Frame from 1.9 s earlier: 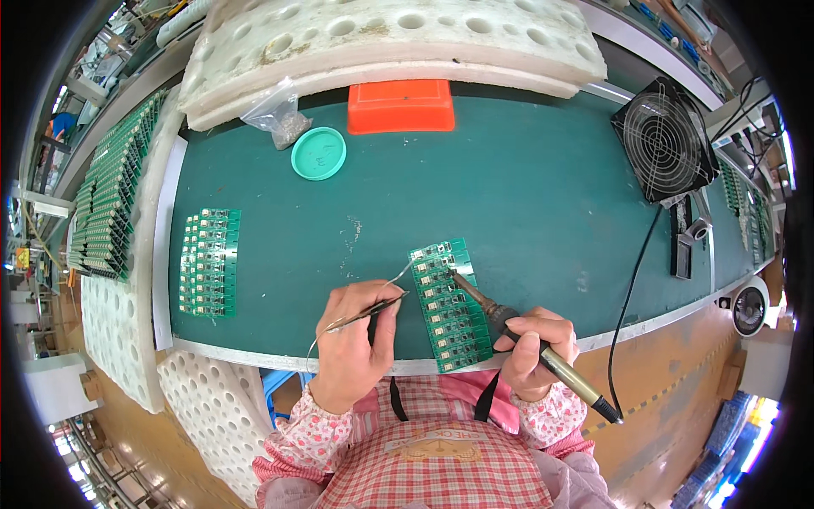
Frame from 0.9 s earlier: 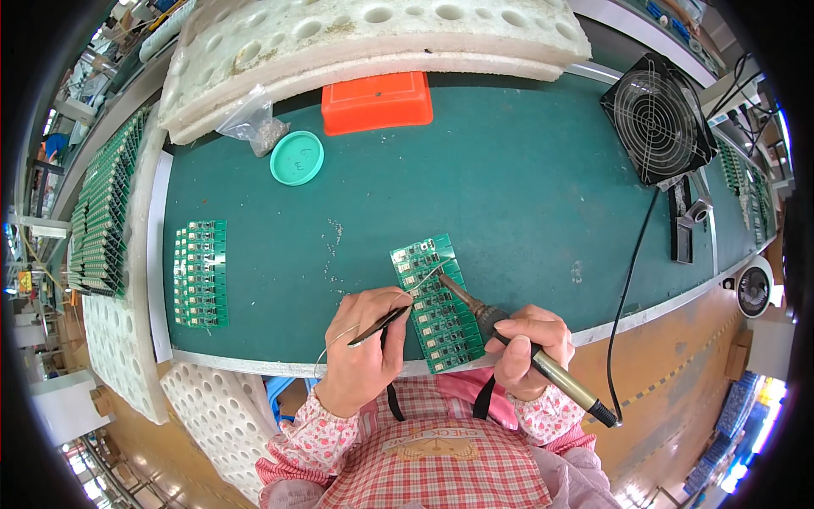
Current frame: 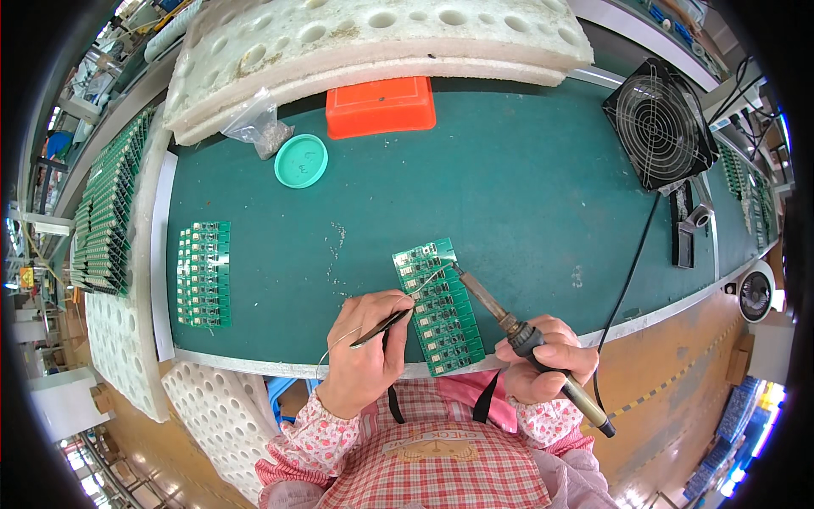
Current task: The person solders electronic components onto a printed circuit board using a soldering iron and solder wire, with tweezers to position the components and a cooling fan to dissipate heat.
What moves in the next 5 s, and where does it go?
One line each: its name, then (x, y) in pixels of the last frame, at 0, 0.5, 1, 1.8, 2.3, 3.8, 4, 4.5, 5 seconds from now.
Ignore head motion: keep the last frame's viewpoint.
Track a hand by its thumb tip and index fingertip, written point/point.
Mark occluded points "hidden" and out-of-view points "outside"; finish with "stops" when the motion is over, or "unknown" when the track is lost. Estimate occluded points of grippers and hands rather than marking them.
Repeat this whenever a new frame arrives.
soldering iron: (534, 349) (526, 349) (504, 350) (508, 360) (469, 301) hidden (495, 277) (536, 307) (530, 311)
black tweezers: (382, 327) (385, 327) (389, 327) (390, 327) (338, 326) (342, 329) (342, 329) (371, 314) (375, 302)
solder wire: (388, 305) (388, 308) (389, 310) (390, 310) (344, 304) (350, 308) (350, 308) (375, 299) (375, 284)
green circuit board panel: (438, 307) (438, 307) (438, 307) (438, 307) (438, 308) hidden (431, 276) stops
left hand: (402, 312)/(406, 305) (401, 313)/(405, 303) (403, 315)/(409, 304) (405, 314)/(411, 303) (362, 315)/(365, 305) (362, 316)/(366, 311) (362, 316)/(366, 310) (391, 306)/(394, 300) (394, 294)/(397, 286)
right hand: (533, 374)/(536, 352) (533, 372)/(528, 345) (482, 345)/(489, 337) (496, 363)/(501, 351) (445, 338)/(453, 294) unknown

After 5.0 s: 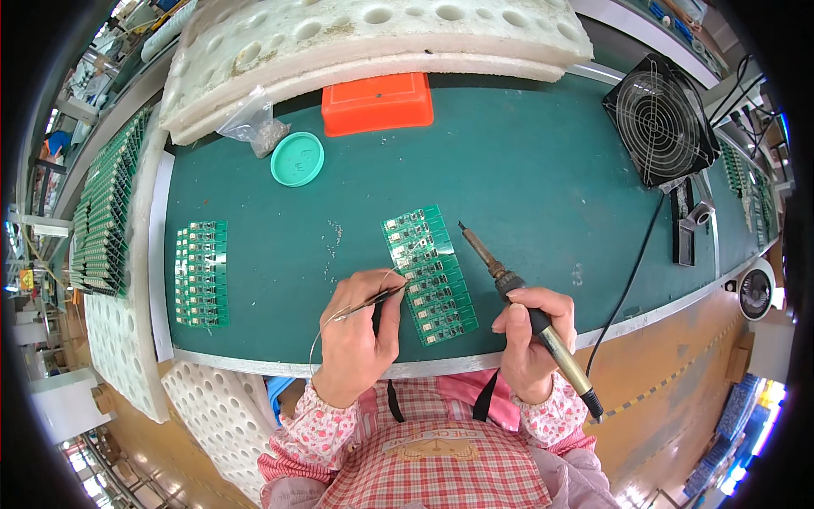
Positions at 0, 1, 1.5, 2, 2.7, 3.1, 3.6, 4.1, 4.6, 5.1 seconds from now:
soldering iron: (529, 309) (534, 318) (529, 324) (530, 331) (501, 336) (486, 343) (509, 340) (520, 335) stops
black tweezers: (373, 300) (377, 308) (379, 305) (381, 305) (387, 305) (387, 305) (387, 304) (323, 301) (317, 308) (326, 316)
solder wire: (373, 282) (381, 285) (383, 284) (384, 285) (385, 288) (385, 288) (385, 288) (314, 289) (317, 295) (327, 303)
right hand: (502, 306)/(517, 294) (520, 326)/(525, 311) (523, 353)/(522, 330) (518, 339)/(519, 327) (467, 323)/(478, 316) (460, 337)/(469, 330) (483, 332)/(492, 326) (498, 324)/(505, 321) (506, 324)/(509, 319) (505, 327)/(509, 320)

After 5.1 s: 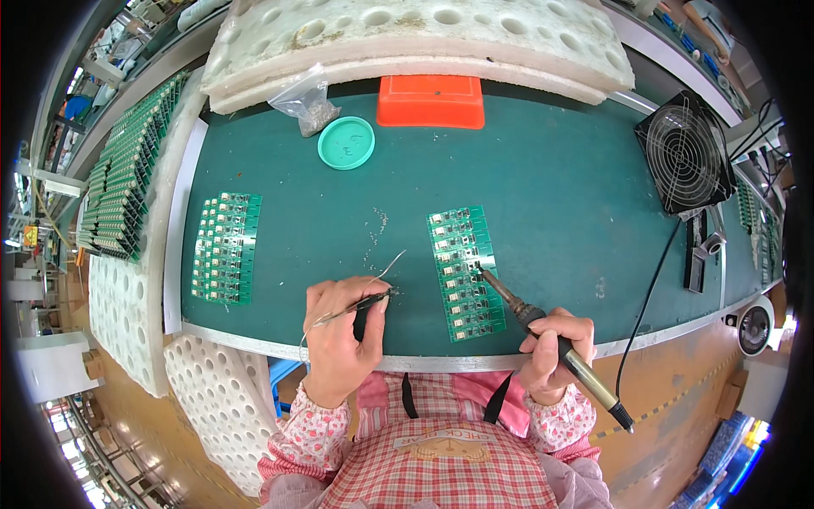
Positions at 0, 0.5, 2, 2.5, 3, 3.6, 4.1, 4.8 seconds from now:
soldering iron: (551, 337) (550, 338) (548, 343) (548, 343) (563, 339) (559, 343) (535, 347) (521, 357)
black tweezers: (357, 304) (360, 304) (411, 312) (411, 311) (413, 312) (413, 312) stops
solder wire: (360, 290) (360, 290) (420, 294) stops
left hand: (378, 300)/(380, 291) (379, 298)/(383, 292) (430, 303)/(438, 290) (430, 303)/(438, 287) (430, 301)/(437, 289) (430, 300)/(437, 292) (431, 301)/(440, 290) (434, 303)/(444, 290)
right hand: (536, 329)/(539, 323) (536, 330)/(540, 324) (530, 333)/(537, 328) (530, 336)/(538, 329) (565, 369)/(564, 336) (560, 375)/(548, 345) (510, 336)/(516, 333) (494, 346)/(501, 340)

